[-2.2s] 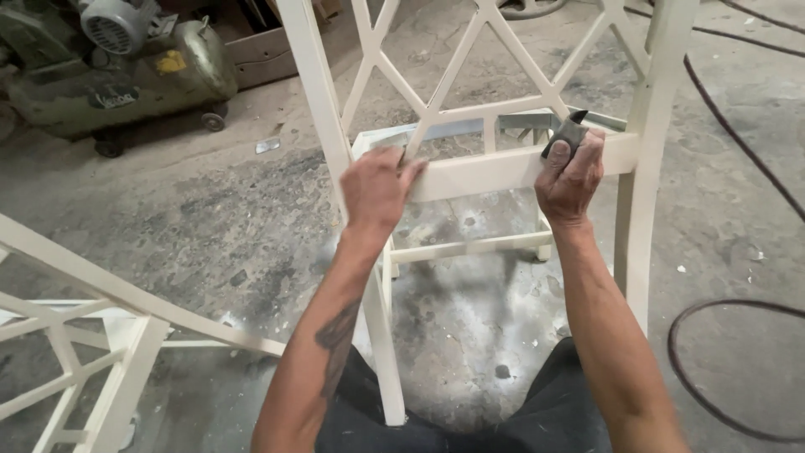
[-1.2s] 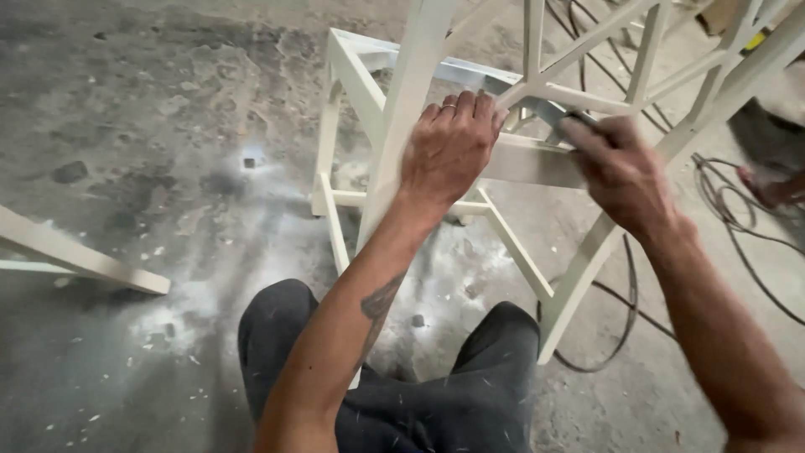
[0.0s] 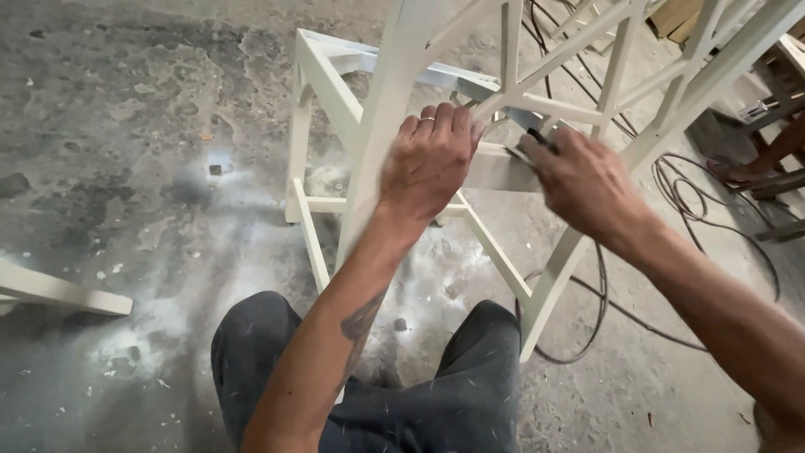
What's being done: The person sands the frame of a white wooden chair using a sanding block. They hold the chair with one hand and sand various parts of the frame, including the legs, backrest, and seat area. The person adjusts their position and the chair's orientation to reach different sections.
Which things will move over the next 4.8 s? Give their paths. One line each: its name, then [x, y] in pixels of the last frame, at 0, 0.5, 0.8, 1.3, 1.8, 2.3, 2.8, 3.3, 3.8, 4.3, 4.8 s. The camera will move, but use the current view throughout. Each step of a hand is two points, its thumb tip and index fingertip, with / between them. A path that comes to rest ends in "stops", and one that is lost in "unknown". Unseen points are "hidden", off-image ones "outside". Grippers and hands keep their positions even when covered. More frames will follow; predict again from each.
white lattice-back wooden chair: [547, 107] [551, 105] [555, 111] [574, 108] [572, 107] [564, 101] [565, 107] [586, 116] [580, 116] [566, 110] [620, 119]
dark sanding block: [535, 141] [554, 147] [577, 157] [564, 148] [651, 147] [598, 115] [587, 112] [546, 107] [553, 99] [618, 70] [630, 140]
left hand: [480, 120]/[457, 124] [482, 123]/[458, 126] [482, 126]/[458, 131] [489, 131]/[461, 138] [505, 117]/[475, 109] [510, 110]/[473, 124] [505, 104]/[472, 134] [501, 109]/[477, 132] [487, 123]/[478, 130] [499, 127]/[485, 115] [591, 101]/[527, 27]
right hand: [532, 164]/[525, 142] [548, 168]/[547, 171] [568, 155]/[564, 155] [553, 183]/[542, 163] [638, 146]/[639, 138] [587, 126]/[580, 106] [576, 128]/[573, 92] [538, 110]/[517, 106] [536, 110]/[518, 102] [592, 82]/[576, 77] [637, 155]/[626, 124]

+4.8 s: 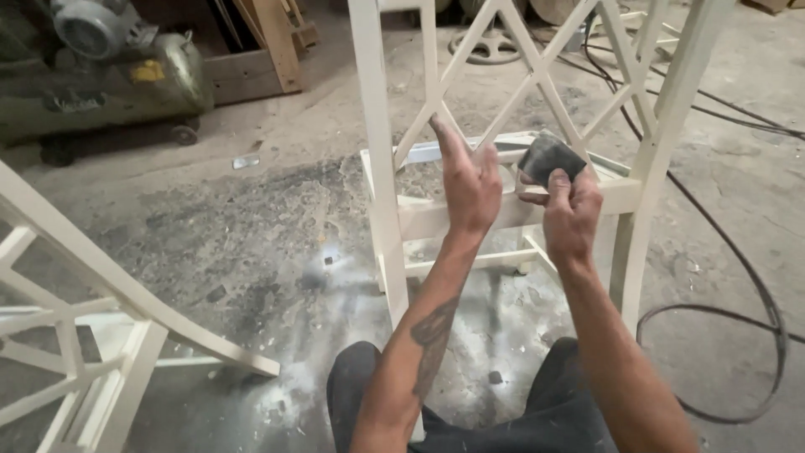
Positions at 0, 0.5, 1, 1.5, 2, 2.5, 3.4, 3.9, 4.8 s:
white lattice-back wooden chair: [509, 154] [508, 161] [491, 169] [476, 163] [473, 159] [481, 160] [486, 158] stops
dark sanding block: [551, 161] [528, 147] [463, 117] [458, 102] [444, 33] [460, 61] outside outside outside
left hand: [491, 148]/[439, 120] [436, 174]/[421, 151] [382, 115]/[381, 114] [380, 116]/[384, 129] [378, 118]/[387, 141] [379, 117]/[386, 139] [382, 119]/[386, 144] [385, 123]/[384, 144] [392, 124]/[389, 146]
right hand: [560, 170]/[544, 151] [520, 157]/[519, 135] [439, 129]/[458, 125] [430, 98]/[456, 100] [424, 37]/[438, 46] [437, 55]/[441, 67] outside outside outside

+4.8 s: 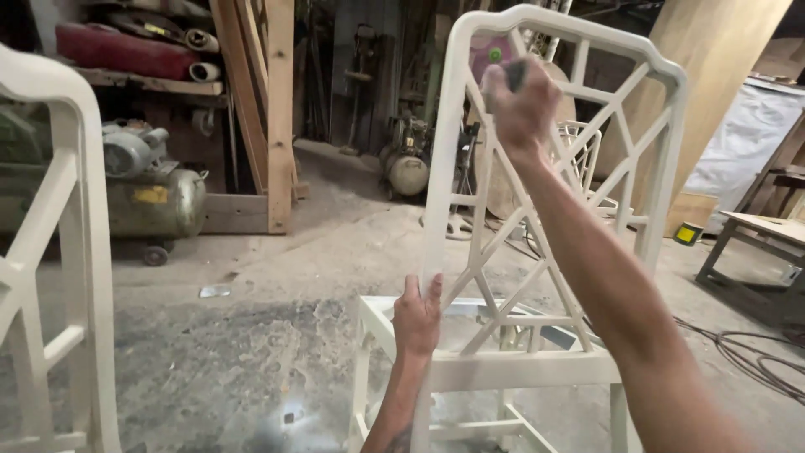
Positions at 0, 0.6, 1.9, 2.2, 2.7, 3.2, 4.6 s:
dark sanding block: [508, 76] [513, 148] [534, 142] [596, 106] [567, 86] [560, 88] [632, 164]
left hand: [438, 279]/[425, 297] [431, 284]/[431, 305] [437, 283]/[437, 304] [437, 285]/[435, 307] [440, 288]/[437, 309] stops
right hand: [497, 74]/[499, 85] [499, 155]/[497, 159] [540, 137]/[525, 141] [593, 106]/[587, 105] [569, 85]/[568, 94] [553, 89]/[552, 83] [626, 167]/[622, 170]

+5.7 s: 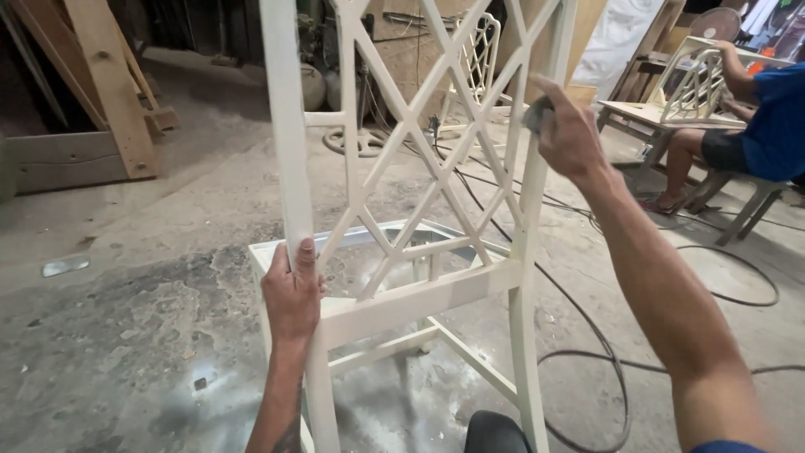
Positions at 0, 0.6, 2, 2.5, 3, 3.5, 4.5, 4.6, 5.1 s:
white lattice-back wooden chair: [421, 249] [420, 248] [416, 247] [416, 247] [415, 247] [416, 238] [419, 240] [427, 247] [435, 282]
dark sanding block: [537, 116] [530, 106] [524, 18] outside outside outside [558, 33] [580, 18] outside
left hand: [306, 238]/[313, 263] [306, 242]/[311, 264] [305, 242]/[307, 269] [307, 244]/[311, 266] [305, 244]/[308, 269] [304, 242]/[309, 266] [304, 233]/[295, 249] [307, 247]/[298, 258] [317, 296]/[305, 304]
right hand: [540, 114]/[524, 82] [536, 104]/[510, 77] [508, 41]/[522, 28] outside/[512, 2] outside outside [563, 29]/[554, 29] [576, 12]/[577, 7] outside

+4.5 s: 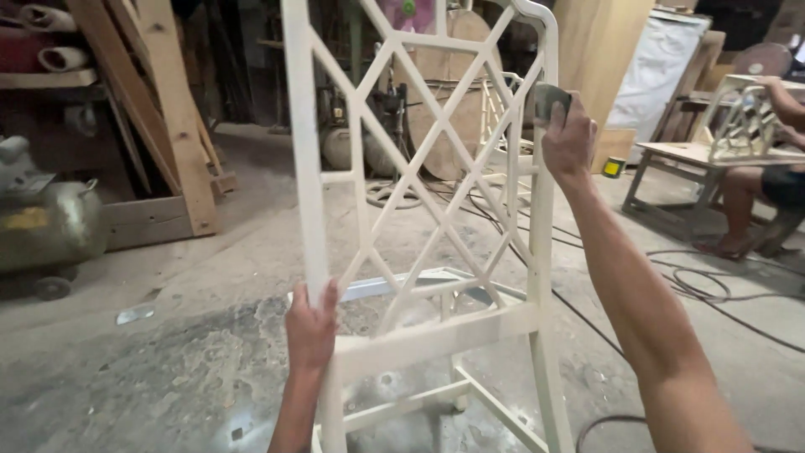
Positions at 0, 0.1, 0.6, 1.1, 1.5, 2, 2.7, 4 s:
white lattice-back wooden chair: [434, 289] [441, 296] [452, 330] [454, 335] stops
dark sanding block: [551, 102] [569, 89] [595, 18] [685, 25] [616, 13] [612, 9] [622, 6] outside
left hand: [330, 284]/[323, 297] [333, 296]/[326, 306] [340, 342]/[331, 349] [342, 341]/[328, 353] [343, 345]/[332, 351] [345, 346]/[334, 350] [349, 348]/[335, 353] [357, 352]/[340, 353]
right hand: [554, 99]/[547, 99] [564, 84]/[566, 80] [573, 24]/[602, 13] outside/[680, 6] [611, 3]/outside [593, 8]/outside [622, 21]/outside outside/[630, 6]

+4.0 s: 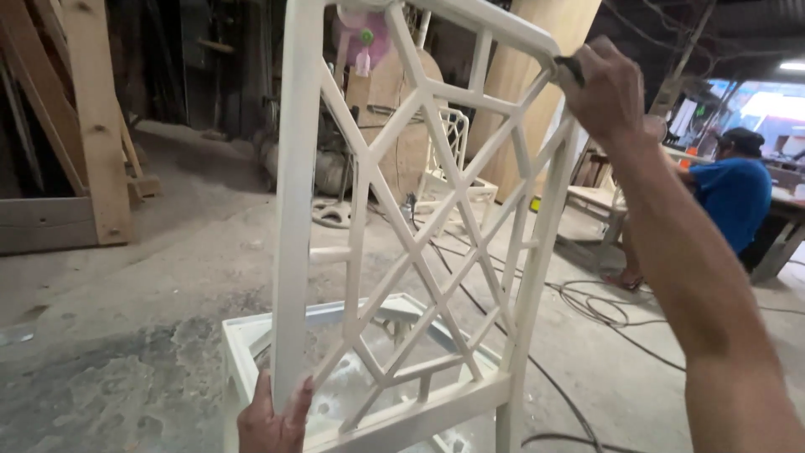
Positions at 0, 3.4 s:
white lattice-back wooden chair: [413, 369] [348, 343]
left hand: [309, 385]/[287, 387] [290, 445]/[253, 426]

